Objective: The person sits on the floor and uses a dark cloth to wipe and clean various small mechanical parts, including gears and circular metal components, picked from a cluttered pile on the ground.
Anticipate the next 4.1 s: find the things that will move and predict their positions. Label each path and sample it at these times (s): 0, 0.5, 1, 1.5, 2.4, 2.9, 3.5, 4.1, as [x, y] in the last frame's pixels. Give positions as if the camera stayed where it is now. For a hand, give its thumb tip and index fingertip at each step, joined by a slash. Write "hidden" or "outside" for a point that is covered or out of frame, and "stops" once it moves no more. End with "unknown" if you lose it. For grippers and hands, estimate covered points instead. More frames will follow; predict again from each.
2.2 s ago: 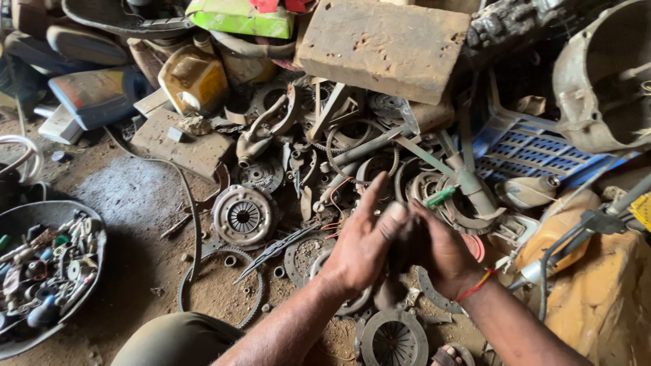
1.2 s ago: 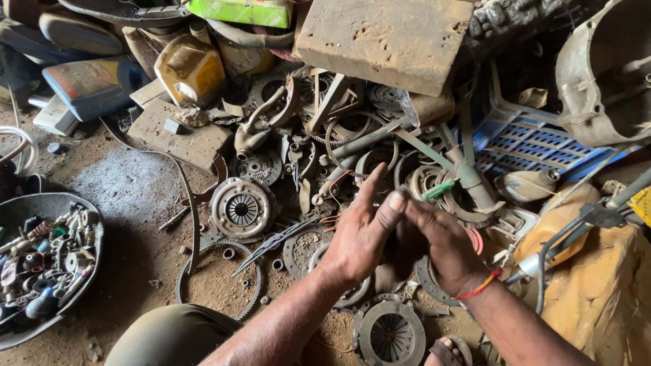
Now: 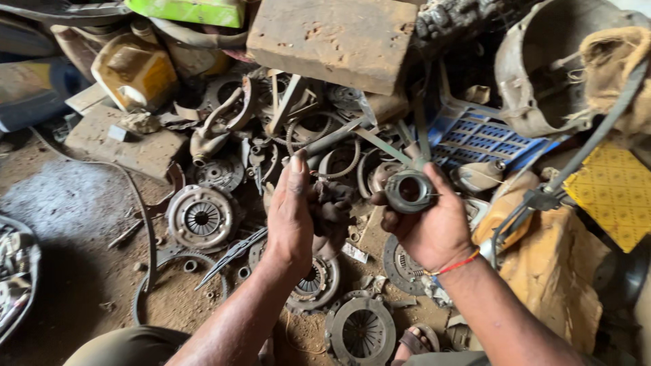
dark cleaning cloth: [331, 211] [334, 217] [340, 220] [362, 232] [358, 251] [332, 271] [342, 267] [342, 285]
round metal bearing with flanged collar: [409, 191] [406, 194] [384, 194] [369, 208] [380, 222] [358, 240] hidden hidden
left hand: [292, 161]/[313, 169] [296, 162]/[320, 153] [310, 166]/[313, 155] [351, 194]/[333, 164] [354, 200]/[343, 191] [330, 195]/[313, 193] [256, 162]/[245, 154] [268, 155]/[268, 154]
right hand: [433, 163]/[399, 159] [428, 168]/[396, 164] [411, 178]/[403, 148] [377, 197]/[358, 195] [384, 213]/[376, 193] [352, 227]/[351, 223] [345, 289]/[343, 272] [341, 304]/[341, 297]

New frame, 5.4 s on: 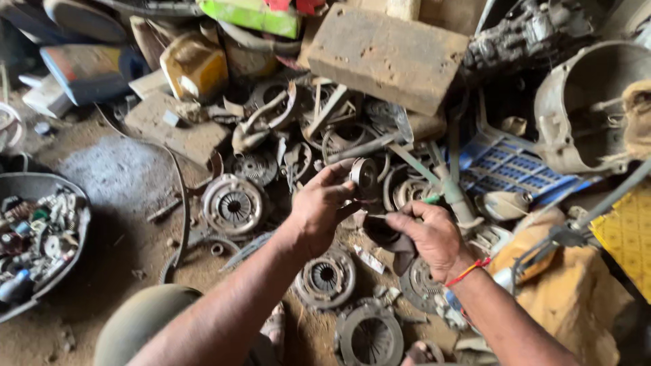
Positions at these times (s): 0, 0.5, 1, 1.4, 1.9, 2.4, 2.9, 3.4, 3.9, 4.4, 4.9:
dark cleaning cloth: [392, 239] [398, 231] [380, 231] [416, 228] [426, 224] [417, 220] [390, 208] [382, 218] [375, 202] [375, 185] [285, 106]
round metal ring bearing: [363, 177] [407, 196] [388, 203] [381, 199] [389, 216] [406, 247] [388, 235] [403, 229] [395, 219] [392, 208] [312, 121]
left hand: [350, 184]/[356, 164] [387, 209]/[394, 189] [366, 190]/[378, 193] [352, 191]/[370, 186] [369, 199]/[387, 200] [384, 226]/[395, 226] [371, 220]/[379, 222] [367, 211]/[377, 220] [387, 217]/[383, 212] [391, 201]/[385, 196] [305, 109]/[307, 110]
right hand: [390, 218]/[390, 219] [398, 210]/[402, 192] [389, 229]/[412, 185] [435, 205]/[426, 195] [441, 205]/[438, 198] [427, 201]/[416, 201] [427, 211]/[431, 192] [391, 244]/[413, 194] [381, 238]/[402, 185] [390, 226]/[391, 194] [393, 245]/[391, 239]

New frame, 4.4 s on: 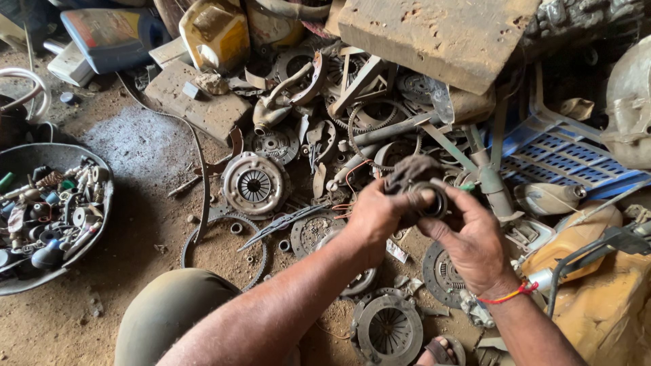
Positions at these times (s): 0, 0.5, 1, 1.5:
dark cleaning cloth: [409, 173] [310, 78] [321, 66] [321, 57]
round metal ring bearing: [427, 200] [340, 97] [338, 90] [340, 82]
short grey metal pipe: [349, 168] [349, 168] [349, 168] [374, 154]
left hand: [429, 194]/[420, 186] [333, 82]/[335, 82] [331, 73]/[323, 75] [335, 64]/[325, 66]
right hand: [424, 222]/[427, 184] [421, 236]/[419, 229] [311, 193]/[325, 173] [356, 170]/[359, 167]

